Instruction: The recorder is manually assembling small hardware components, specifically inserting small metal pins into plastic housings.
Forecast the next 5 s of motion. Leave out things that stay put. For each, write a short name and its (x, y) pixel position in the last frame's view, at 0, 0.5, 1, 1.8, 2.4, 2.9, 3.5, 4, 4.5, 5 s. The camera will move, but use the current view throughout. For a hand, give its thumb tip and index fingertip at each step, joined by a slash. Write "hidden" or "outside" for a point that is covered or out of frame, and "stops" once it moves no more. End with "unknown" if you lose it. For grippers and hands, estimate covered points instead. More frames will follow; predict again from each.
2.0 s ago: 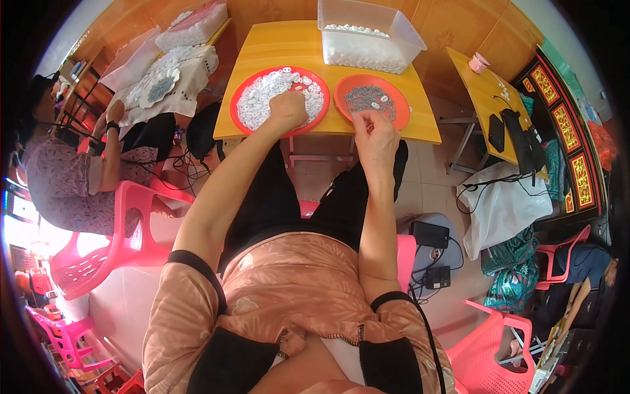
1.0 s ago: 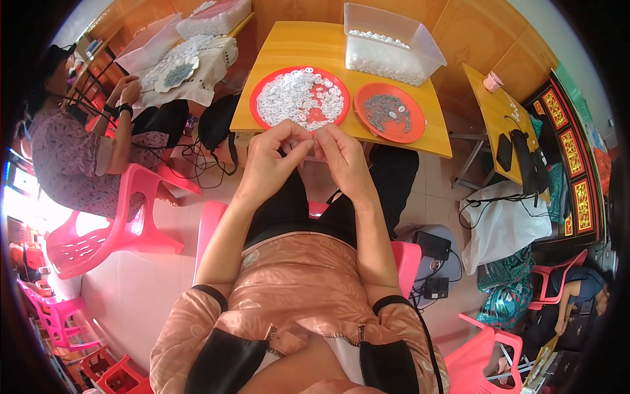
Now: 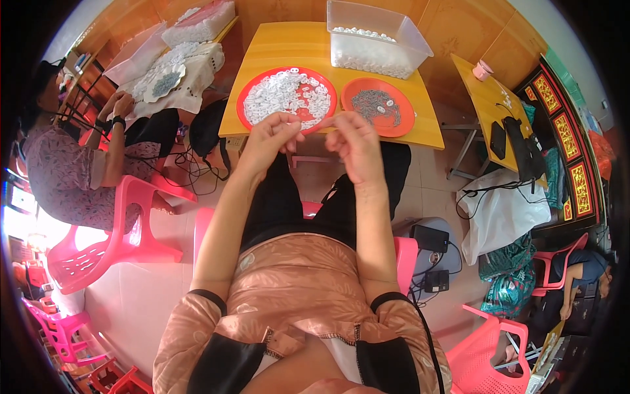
left hand: (300, 125)/(301, 123) (307, 110)/(308, 106) (304, 107)/(305, 105) (294, 133)/(301, 136) (289, 133)/(294, 138) (292, 136)/(295, 138) (294, 140)/(293, 146) (295, 138)/(296, 142) stops
right hand: (344, 118)/(339, 121) (377, 115)/(372, 112) (365, 118)/(361, 110) (316, 133)/(314, 124) (310, 135)/(309, 122) (310, 137)/(309, 122) (307, 139)/(313, 118) (314, 136)/(312, 132) (310, 137)/(308, 139) (330, 117)/(323, 117)

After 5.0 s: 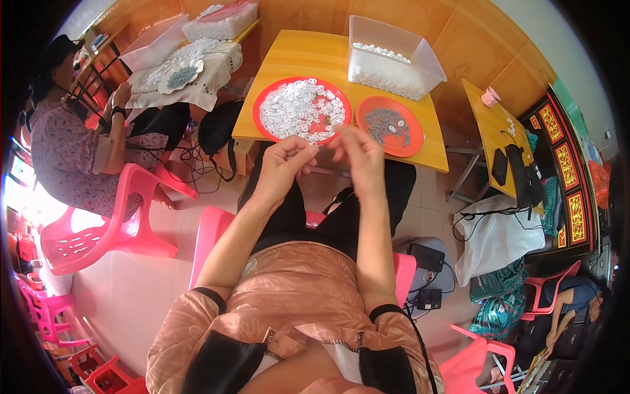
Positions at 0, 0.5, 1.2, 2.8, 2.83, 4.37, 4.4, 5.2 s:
small white plastic insert: (314, 145) (301, 143) (302, 144) (305, 146) (304, 146) (305, 160) (304, 161) hidden
white oval plastic housing: hidden hidden hidden (318, 145) (317, 145) (311, 156) stops
left hand: (315, 148)/(316, 152) (300, 142)/(301, 146) (298, 142)/(302, 147) (305, 149)/(306, 149) (305, 149)/(306, 149) (309, 160)/(320, 148) (309, 162)/(321, 148) (306, 152)/(318, 141)
right hand: (347, 132)/(340, 131) (336, 126)/(337, 123) (326, 127)/(326, 121) (326, 145)/(317, 142) (327, 145)/(317, 142) (323, 156)/(315, 160) (323, 157)/(315, 161) (319, 153)/(312, 159)

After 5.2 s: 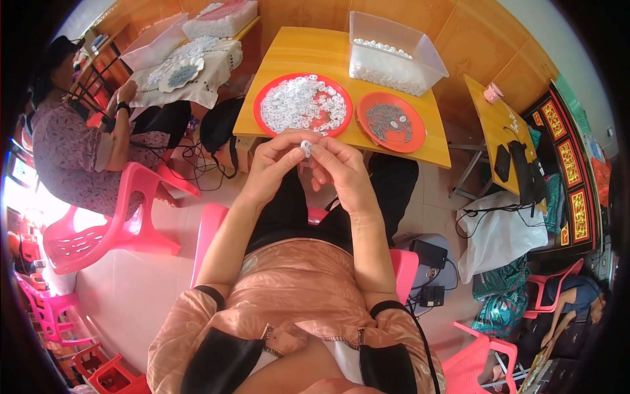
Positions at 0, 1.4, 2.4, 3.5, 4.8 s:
left hand: (305, 148)/(316, 137) (293, 143)/(314, 138) (332, 105)/(331, 110) (317, 119)/(317, 115) (342, 124)/(339, 122)
right hand: (317, 148)/(310, 155) (298, 157)/(310, 149) (301, 170)/(316, 172) (278, 186)/(295, 184) (438, 372)/(434, 374)

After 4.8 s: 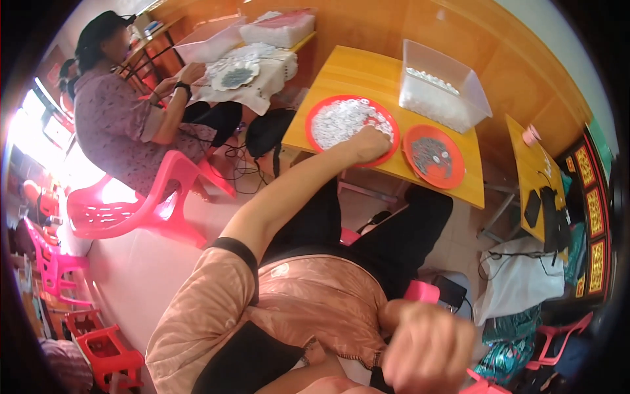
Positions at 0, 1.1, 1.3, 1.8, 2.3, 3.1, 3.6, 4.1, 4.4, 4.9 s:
small white plastic insert: hidden hidden hidden hidden hidden hidden (370, 158) (358, 167) stops
left hand: (389, 151)/(387, 148) (376, 148)/(378, 140) (375, 156)/(377, 145) (381, 170)/(388, 157) (366, 140)/(367, 136) (367, 147)/(370, 142) (365, 160)/(367, 154) (354, 165)/(357, 160) (353, 165)/(357, 161) (357, 168)/(358, 162)
right hand: outside (394, 159)/(392, 157) (391, 160)/(388, 159) (388, 166)/(383, 166) (411, 159)/(405, 160) (398, 164)/(395, 155) (388, 163)/(389, 153) (370, 169)/(372, 155) stops

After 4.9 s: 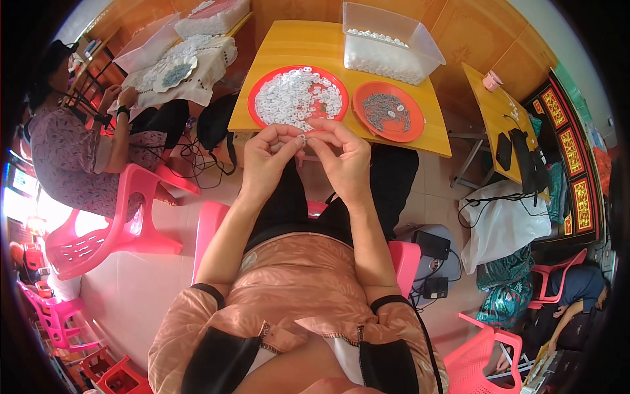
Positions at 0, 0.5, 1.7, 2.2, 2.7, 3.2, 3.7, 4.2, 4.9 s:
small white plastic insert: (302, 140) (303, 136) (300, 135) (281, 123) (270, 120) (275, 119) (301, 134) (302, 138) (302, 141)
left hand: (302, 139)/(302, 133) (301, 138)/(302, 130) (297, 137)/(298, 131) (277, 127)/(278, 120) (267, 123)/(269, 117) (273, 124)/(274, 118) (297, 134)/(298, 129) (299, 139)/(300, 132) (301, 142)/(301, 137)
right hand: (316, 138)/(315, 125) (316, 134)/(320, 125) (312, 135)/(308, 134) (323, 128)/(325, 126) (325, 118)/(331, 117) (307, 118)/(315, 117) (328, 128)/(321, 129) (325, 133)/(320, 135) (322, 136)/(320, 137)

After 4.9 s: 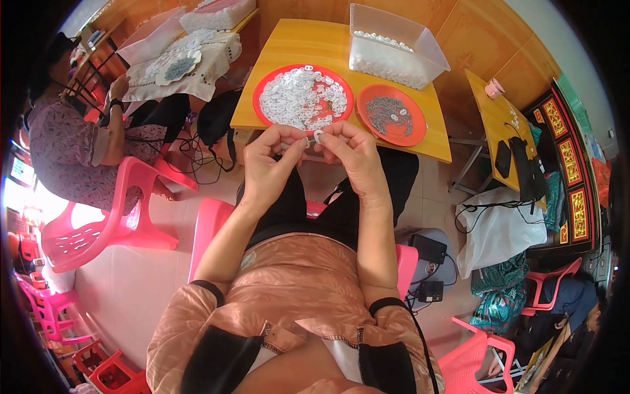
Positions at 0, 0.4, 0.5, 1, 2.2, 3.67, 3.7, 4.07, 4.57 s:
white oval plastic housing: (318, 136) (314, 139) (315, 138) (313, 143) (298, 139) (300, 138) (301, 137) (299, 133) hidden
left hand: (305, 142)/(304, 137) (308, 142)/(308, 133) (308, 141)/(307, 131) (308, 148)/(312, 131) (290, 140)/(309, 130) (290, 134)/(312, 125) (290, 134)/(312, 124) (291, 134)/(313, 125) (341, 75)/(339, 83)
right hand: (327, 137)/(324, 138) (324, 139)/(320, 138) (324, 139)/(320, 138) (324, 146)/(317, 148) (300, 153)/(303, 145) (296, 149)/(308, 142) (296, 148)/(308, 142) (307, 142)/(304, 145) (346, 130)/(338, 151)

